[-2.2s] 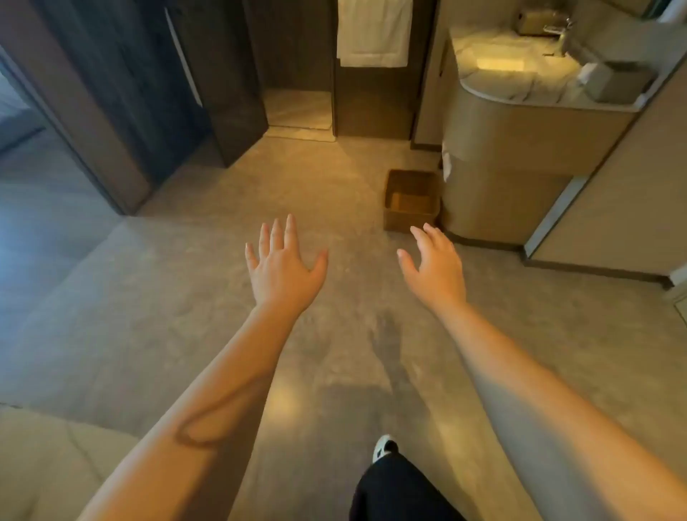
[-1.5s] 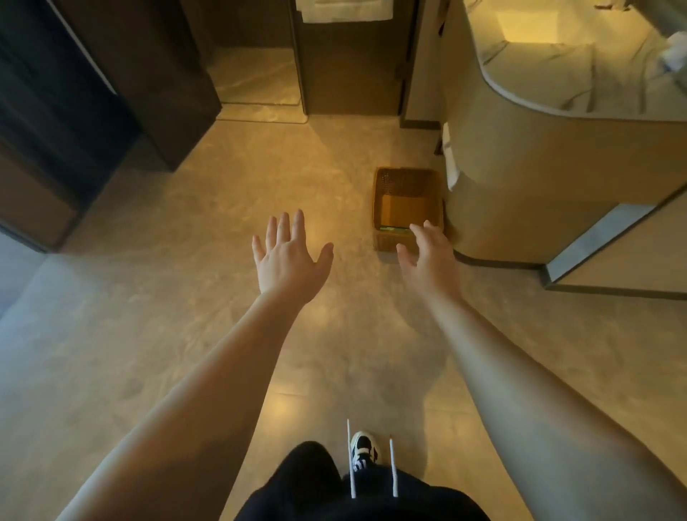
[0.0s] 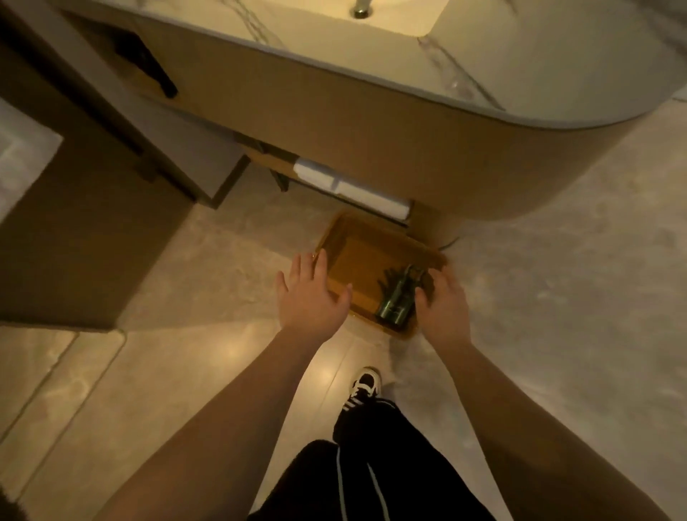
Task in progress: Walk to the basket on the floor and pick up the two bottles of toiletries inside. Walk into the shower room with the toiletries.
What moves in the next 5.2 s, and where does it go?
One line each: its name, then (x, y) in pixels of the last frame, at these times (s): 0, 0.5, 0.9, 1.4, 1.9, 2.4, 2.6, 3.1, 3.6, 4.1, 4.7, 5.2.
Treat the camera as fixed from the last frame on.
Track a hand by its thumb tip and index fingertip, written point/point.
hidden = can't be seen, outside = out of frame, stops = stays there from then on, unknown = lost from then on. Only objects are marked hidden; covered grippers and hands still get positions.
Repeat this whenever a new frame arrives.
dark green shampoo pump bottle: (392, 299) (392, 299) (392, 299) (392, 299) (392, 293) (373, 285) (372, 284) (369, 278) (326, 254) (200, 244) outside outside
dark green body cleanser pump bottle: (406, 304) (406, 304) (406, 304) (406, 304) (404, 300) (406, 302) (404, 301) (399, 296) (382, 270) (319, 238) (90, 273) outside
left hand: (348, 279)/(321, 248) (351, 250)/(338, 215) (359, 257)/(355, 229) (387, 292)/(380, 274) (395, 300)/(386, 287) (378, 290)/(366, 278) (381, 291)/(368, 276) (375, 284)/(365, 270) (336, 266)/(322, 249) (226, 255)/(197, 233) (14, 347)/outside outside
right hand: (419, 287)/(431, 270) (405, 279)/(423, 270) (394, 284)/(410, 279) (401, 299)/(413, 292) (401, 297)/(410, 285) (394, 295)/(418, 289) (393, 294)/(417, 294) (388, 289)/(405, 288) (364, 267)/(386, 259) (281, 246)/(320, 211) (46, 310)/(56, 246) outside

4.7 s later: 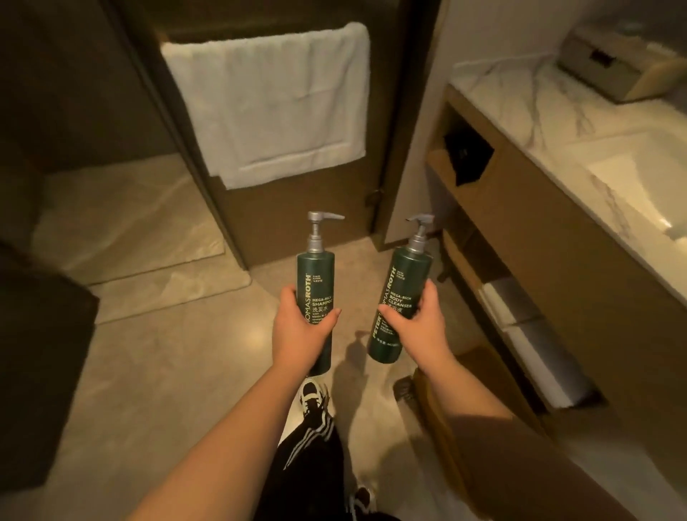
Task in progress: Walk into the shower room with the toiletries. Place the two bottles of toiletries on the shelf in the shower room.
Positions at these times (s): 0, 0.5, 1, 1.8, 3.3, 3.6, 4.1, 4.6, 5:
dark green shampoo pump bottle: (317, 301) (115, 286) outside outside outside outside outside outside outside
dark green body cleanser pump bottle: (400, 297) (212, 247) (74, 170) (7, 35) outside outside outside outside outside
left hand: (340, 312)/(309, 292) (159, 288)/(118, 284) (13, 220)/outside outside outside outside outside outside outside
right hand: (379, 308)/(411, 272) (201, 268)/(222, 227) (75, 194)/(94, 160) (9, 57)/(21, 33) outside outside outside outside outside

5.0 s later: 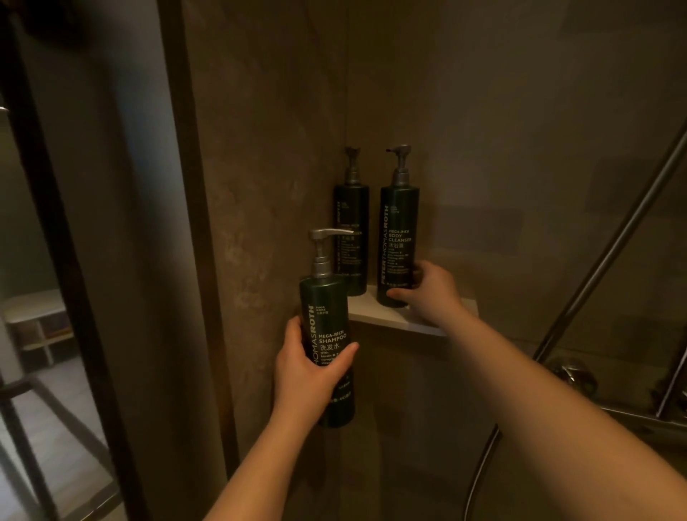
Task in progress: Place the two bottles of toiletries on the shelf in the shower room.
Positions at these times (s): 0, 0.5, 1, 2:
dark green shampoo pump bottle: (327, 337) (337, 331) (406, 250) (430, 240)
left hand: (355, 347)/(319, 312) (364, 342)/(334, 309) (433, 266)/(405, 231) (396, 339)/(374, 298)
right hand: (388, 291)/(401, 267) (377, 282)/(398, 262) (397, 325)/(405, 297) (418, 290)/(432, 269)

